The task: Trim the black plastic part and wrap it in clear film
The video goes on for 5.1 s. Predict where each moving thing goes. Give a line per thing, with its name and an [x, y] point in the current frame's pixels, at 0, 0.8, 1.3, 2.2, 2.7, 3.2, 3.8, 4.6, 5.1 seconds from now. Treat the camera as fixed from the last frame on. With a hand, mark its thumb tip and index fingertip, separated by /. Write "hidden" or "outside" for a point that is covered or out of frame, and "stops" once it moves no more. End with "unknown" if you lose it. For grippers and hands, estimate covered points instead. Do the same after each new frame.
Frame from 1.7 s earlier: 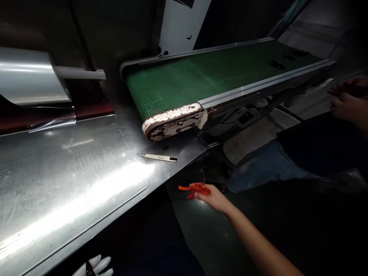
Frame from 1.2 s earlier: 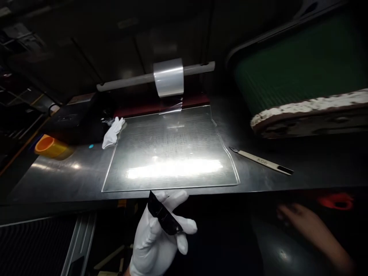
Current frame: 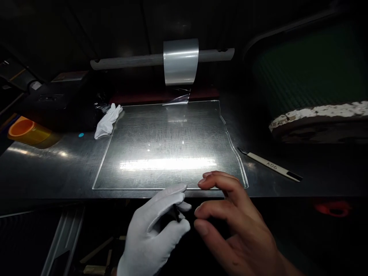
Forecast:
black plastic part: [174, 213] [188, 215] [200, 211] [190, 215] [236, 157] [230, 150] [213, 120] [162, 119] [163, 124]
strip of clear film: [178, 98] [178, 98] [178, 98] [178, 98] [178, 98] [176, 109] [177, 111] [158, 125] [153, 142]
left hand: [186, 217]/[184, 198] [194, 218]/[203, 212] [196, 227]/[189, 187] [192, 224]/[203, 204] [152, 122]/[152, 116] [177, 94]/[174, 103] [172, 118]/[164, 128] [136, 150]/[147, 143] [132, 181]/[143, 162]
right hand: [199, 225]/[197, 219] [202, 203]/[202, 209] [223, 199]/[220, 208] [217, 199]/[210, 208] [261, 149]/[251, 163] [252, 145]/[244, 157] [218, 120]/[221, 125] [167, 121]/[171, 124] [160, 128]/[164, 129]

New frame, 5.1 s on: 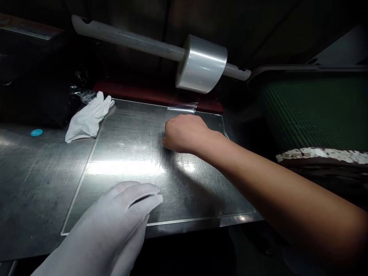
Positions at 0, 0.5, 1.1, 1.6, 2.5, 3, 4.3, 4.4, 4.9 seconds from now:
black plastic part: [177, 137] [176, 143] [175, 143] [177, 147] [182, 149] [179, 151] [187, 157] stops
strip of clear film: [167, 161] [170, 152] [182, 123] [183, 123] [185, 124] [185, 124] [188, 124] stops
left hand: [140, 223]/[160, 193] [138, 215]/[156, 194] [166, 140]/[173, 143] [169, 145]/[178, 147] [180, 146]/[172, 149] [176, 142]/[172, 148] [183, 153]/[178, 157] [183, 151]/[177, 156] [189, 156]/[180, 159]
right hand: [170, 139]/[173, 141] [182, 128]/[188, 136] [181, 146]/[180, 146] [183, 148]/[182, 149] [185, 153]/[181, 148] [182, 156]/[179, 149] [189, 160]/[187, 152] [191, 156]/[187, 155] [257, 184]/[250, 176]

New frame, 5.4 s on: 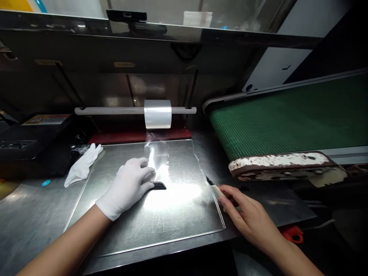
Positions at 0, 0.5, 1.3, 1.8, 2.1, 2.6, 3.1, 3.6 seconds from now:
black plastic part: [157, 186] [156, 184] [155, 183] [155, 183] [155, 183] [158, 183] [160, 193] [140, 195]
craft knife with cream handle: [219, 193] [154, 175] [149, 177] [162, 177] [183, 178] [221, 189] [221, 188] [219, 186]
left hand: [154, 183]/[152, 180] [151, 183]/[148, 175] [147, 177]/[147, 174] [148, 177]/[148, 173] [149, 177]/[148, 175] [159, 185]/[160, 184] [157, 192]/[160, 197] [140, 195]/[145, 202]
right hand: [221, 199]/[217, 190] [163, 176]/[153, 172] [160, 176]/[150, 174] [172, 175]/[163, 173] [195, 175]/[184, 173] [234, 203]/[225, 187] [229, 199]/[223, 188] [224, 201]/[220, 189]

